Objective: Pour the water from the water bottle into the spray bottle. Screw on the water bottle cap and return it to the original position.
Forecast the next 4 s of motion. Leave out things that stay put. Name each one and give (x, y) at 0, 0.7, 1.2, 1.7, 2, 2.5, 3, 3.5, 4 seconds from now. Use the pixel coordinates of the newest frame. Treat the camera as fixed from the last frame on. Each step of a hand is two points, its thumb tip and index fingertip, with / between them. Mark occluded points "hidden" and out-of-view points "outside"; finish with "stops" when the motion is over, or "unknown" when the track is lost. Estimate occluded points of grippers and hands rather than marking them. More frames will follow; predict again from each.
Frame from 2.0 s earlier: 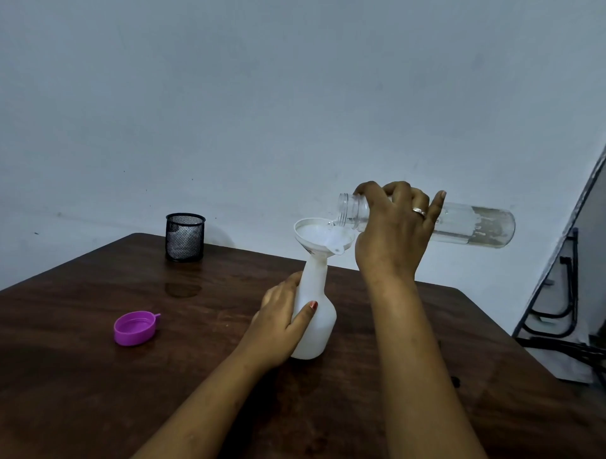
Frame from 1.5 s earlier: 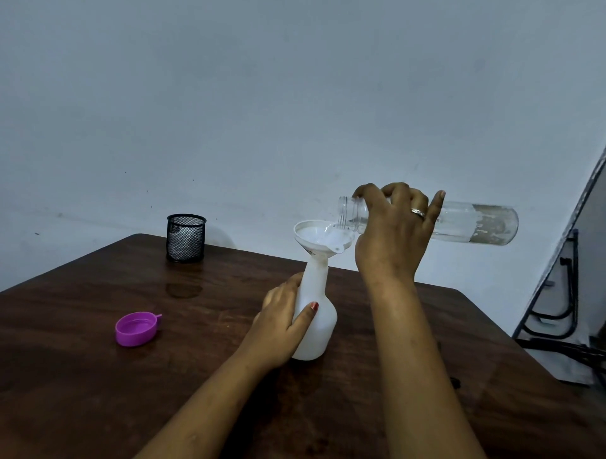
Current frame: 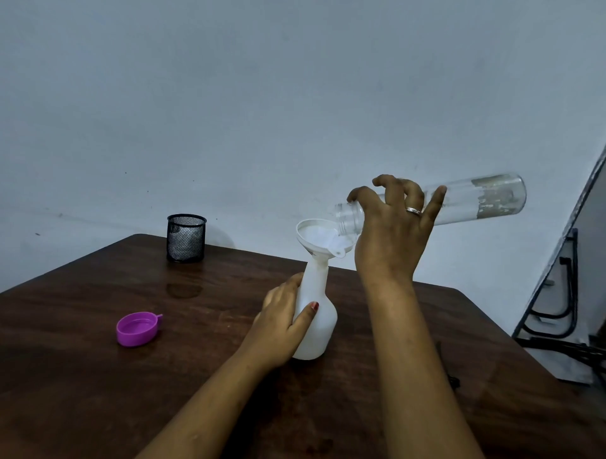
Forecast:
clear water bottle: (436, 205) (431, 200) (427, 203) (441, 193) (410, 218) (255, 276) (214, 319) (219, 315) (233, 313)
purple bottle cap: (137, 328) (137, 328) (137, 328) (137, 328) (145, 318) (150, 236) (220, 213) (227, 224) (256, 226)
left hand: (316, 297)/(306, 268) (316, 296)/(304, 268) (315, 299)/(305, 269) (277, 288)/(270, 269) (154, 339)/(166, 322) (155, 221)/(144, 198) (247, 216)/(215, 192) (257, 219)/(231, 207) (270, 215)/(264, 225)
right hand: (371, 220)/(355, 200) (360, 227)/(350, 200) (362, 225)/(350, 189) (386, 211)/(366, 154) (377, 215)/(394, 125) (222, 245)/(284, 188) (195, 289)/(228, 234) (199, 304)/(239, 260) (207, 303)/(241, 277)

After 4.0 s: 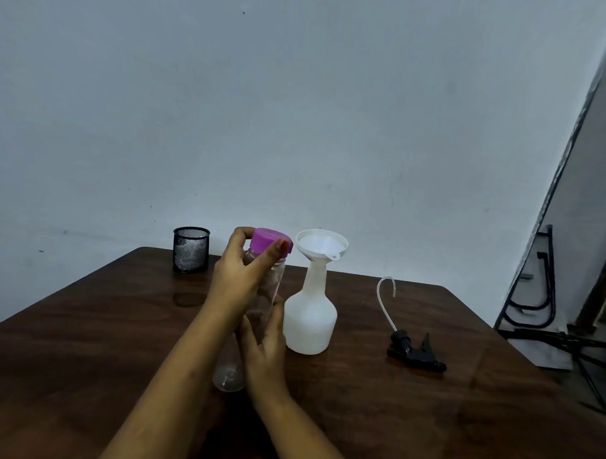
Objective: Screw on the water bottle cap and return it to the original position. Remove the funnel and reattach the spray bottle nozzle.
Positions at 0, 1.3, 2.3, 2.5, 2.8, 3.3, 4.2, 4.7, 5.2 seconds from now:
clear water bottle: (250, 316) (246, 313) (240, 239) (252, 231) (255, 238) stops
purple bottle cap: (271, 241) (250, 245) (245, 190) (260, 188) (259, 201) stops
white funnel: (321, 245) (321, 245) (321, 245) (321, 245) (321, 245) (321, 245) (323, 244) (331, 242) (330, 225)
left hand: (284, 233)/(273, 239) (269, 248)/(248, 247) (191, 247)/(180, 245) (192, 251)/(183, 246) (198, 251)/(185, 240) (199, 263)/(186, 249) (333, 311)/(304, 277) stops
right hand: (230, 308)/(253, 284) (230, 315)/(251, 285) (221, 260)/(248, 240) (234, 246)/(259, 232) (242, 256)/(261, 243) (231, 264)/(269, 242) (299, 255)/(327, 218) (306, 253)/(349, 220) (315, 248)/(349, 221)

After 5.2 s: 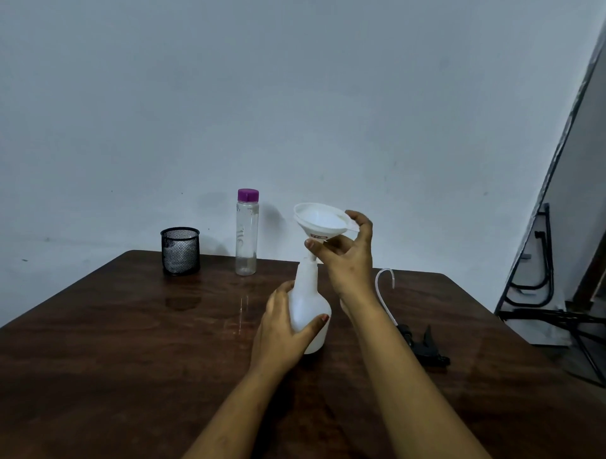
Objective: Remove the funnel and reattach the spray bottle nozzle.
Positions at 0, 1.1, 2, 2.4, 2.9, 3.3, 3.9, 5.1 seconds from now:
white funnel: (321, 221) (304, 267) (290, 270) stops
black spray nozzle with tube: (425, 349) (425, 349) (425, 349) (435, 350) (345, 302) (342, 282) (201, 207) (205, 214)
left hand: (326, 313)/(294, 278) (301, 303)/(270, 275) (308, 310)/(274, 272) (321, 320)/(288, 278) (312, 326)/(303, 266) (374, 292)/(348, 234) (195, 173)/(200, 163) (214, 185)/(224, 192)
right hand: (308, 246)/(343, 214) (313, 256)/(315, 243) (335, 253)/(330, 247) (377, 302)/(364, 296) (368, 258)/(356, 233) (366, 207)/(351, 193) (326, 220)/(317, 235) (310, 246)/(297, 237)

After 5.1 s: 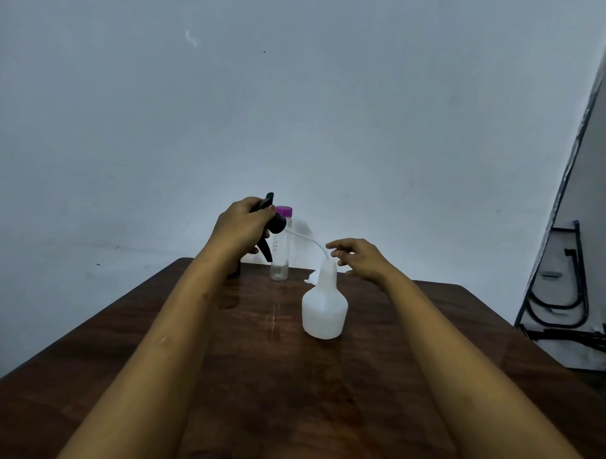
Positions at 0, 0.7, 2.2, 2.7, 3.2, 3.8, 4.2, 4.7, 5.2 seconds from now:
black spray nozzle with tube: (264, 225) (328, 227) (325, 247) (334, 252) (327, 252) stops
left hand: (272, 205)/(277, 209) (347, 203)/(338, 218) (344, 310)/(317, 275) (341, 315)/(319, 279) stops
right hand: (338, 252)/(327, 246) (320, 234)/(318, 223) (318, 261)/(329, 256) (326, 258)/(324, 257) (322, 260)/(329, 255) (324, 262)/(319, 253) (316, 262)/(334, 258) (319, 262)/(325, 256) (325, 262)/(318, 256)

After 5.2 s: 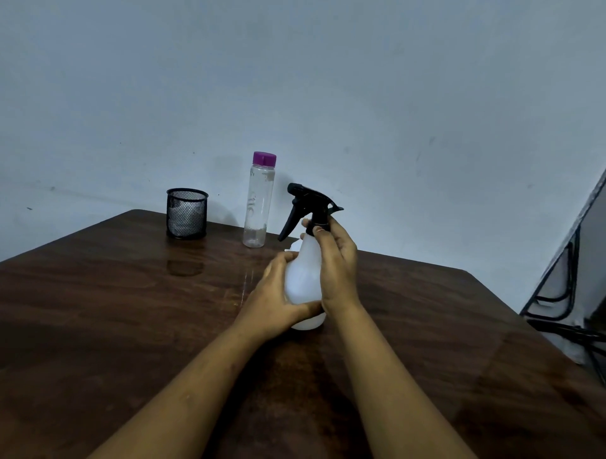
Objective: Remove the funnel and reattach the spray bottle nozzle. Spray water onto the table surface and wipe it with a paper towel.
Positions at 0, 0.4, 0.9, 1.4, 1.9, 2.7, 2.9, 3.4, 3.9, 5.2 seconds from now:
white spray bottle: (306, 282) (306, 282) (306, 282) (306, 282) (306, 282) (302, 282) (302, 283) (414, 334) (448, 401) (463, 291)
black spray nozzle with tube: (312, 203) (313, 203) (314, 202) (312, 202) (313, 201) (314, 202) (312, 204) (431, 191) (447, 229) (437, 241)
left hand: (328, 303)/(301, 251) (325, 304)/(300, 251) (327, 301)/(300, 247) (327, 301)/(302, 249) (327, 302)/(302, 252) (319, 307)/(300, 251) (320, 305)/(297, 251) (431, 378)/(398, 274) (458, 435)/(399, 300) (366, 263)/(360, 253)
right hand: (312, 226)/(303, 218) (296, 221)/(319, 215) (302, 220)/(312, 221) (311, 219)/(304, 219) (304, 221)/(313, 228) (301, 255)/(322, 239) (304, 258)/(320, 244) (391, 217)/(386, 194) (406, 246)/(390, 250) (426, 224)/(422, 257)

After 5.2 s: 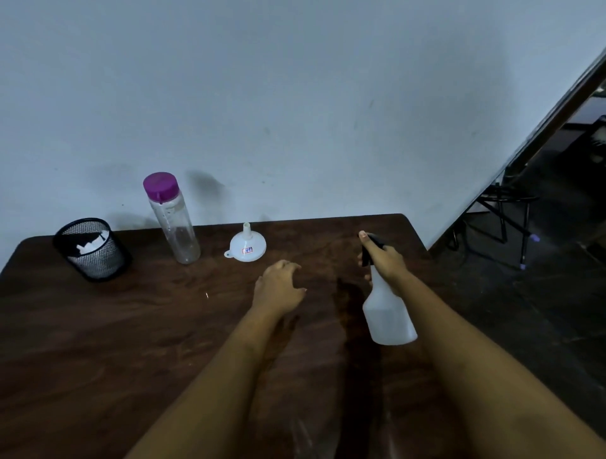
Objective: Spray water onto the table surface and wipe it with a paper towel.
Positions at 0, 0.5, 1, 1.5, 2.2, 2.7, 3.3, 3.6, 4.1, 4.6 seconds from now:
white spray bottle: (387, 312) (384, 307) (381, 308) (377, 309) (375, 309) (370, 308) (367, 312) (366, 312) (367, 312) (374, 292)
black spray nozzle with tube: (371, 246) (365, 244) (362, 245) (358, 246) (355, 245) (354, 239) (350, 242) (350, 241) (354, 243) (378, 225)
left hand: (305, 285)/(299, 264) (317, 279)/(308, 258) (321, 275)/(314, 255) (322, 276)/(315, 256) (324, 275)/(316, 255) (325, 272)/(316, 254) (321, 271)/(316, 256) (319, 269)/(317, 254) (318, 271)/(318, 256) (326, 270)/(323, 256)
right hand: (361, 232)/(357, 258) (356, 228)/(353, 253) (351, 235)/(349, 254) (346, 240)/(345, 254) (345, 241)/(344, 254) (344, 238)/(344, 246) (338, 242)/(340, 251) (339, 240)/(340, 248) (344, 242)/(346, 249) (367, 217)/(366, 232)

